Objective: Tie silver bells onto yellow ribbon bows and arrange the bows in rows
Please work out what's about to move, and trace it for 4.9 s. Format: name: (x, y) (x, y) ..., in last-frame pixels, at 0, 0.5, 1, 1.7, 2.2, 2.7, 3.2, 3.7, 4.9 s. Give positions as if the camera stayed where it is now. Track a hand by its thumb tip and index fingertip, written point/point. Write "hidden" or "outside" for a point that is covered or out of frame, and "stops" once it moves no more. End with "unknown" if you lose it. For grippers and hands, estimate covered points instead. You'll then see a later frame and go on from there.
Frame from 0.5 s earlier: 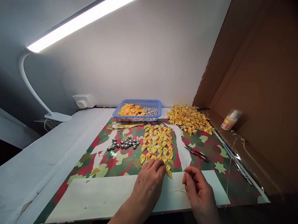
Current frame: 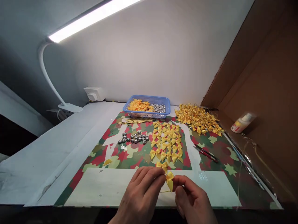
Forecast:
yellow ribbon bow: (169, 178) (143, 187) (143, 195) (139, 187) (139, 188) (144, 194) (147, 200) (148, 201) (147, 204)
thin gold string: (168, 191) (155, 189) (143, 186) (145, 189) (146, 190) (144, 185) (146, 188) (147, 188) (145, 191)
left hand: (159, 182)/(167, 181) (140, 182)/(142, 171) (140, 196)/(141, 198) (137, 193)/(138, 186) (138, 193)/(136, 187) (143, 190)/(142, 195) (144, 196)/(146, 201) (145, 198)/(148, 203) (145, 200)/(147, 206)
right hand: (175, 182)/(168, 185) (148, 188)/(146, 200) (146, 195)/(142, 205) (150, 196)/(143, 198) (154, 196)/(145, 197) (156, 197)/(147, 201) (158, 200)/(149, 209) (158, 203)/(150, 212) (156, 205)/(150, 209)

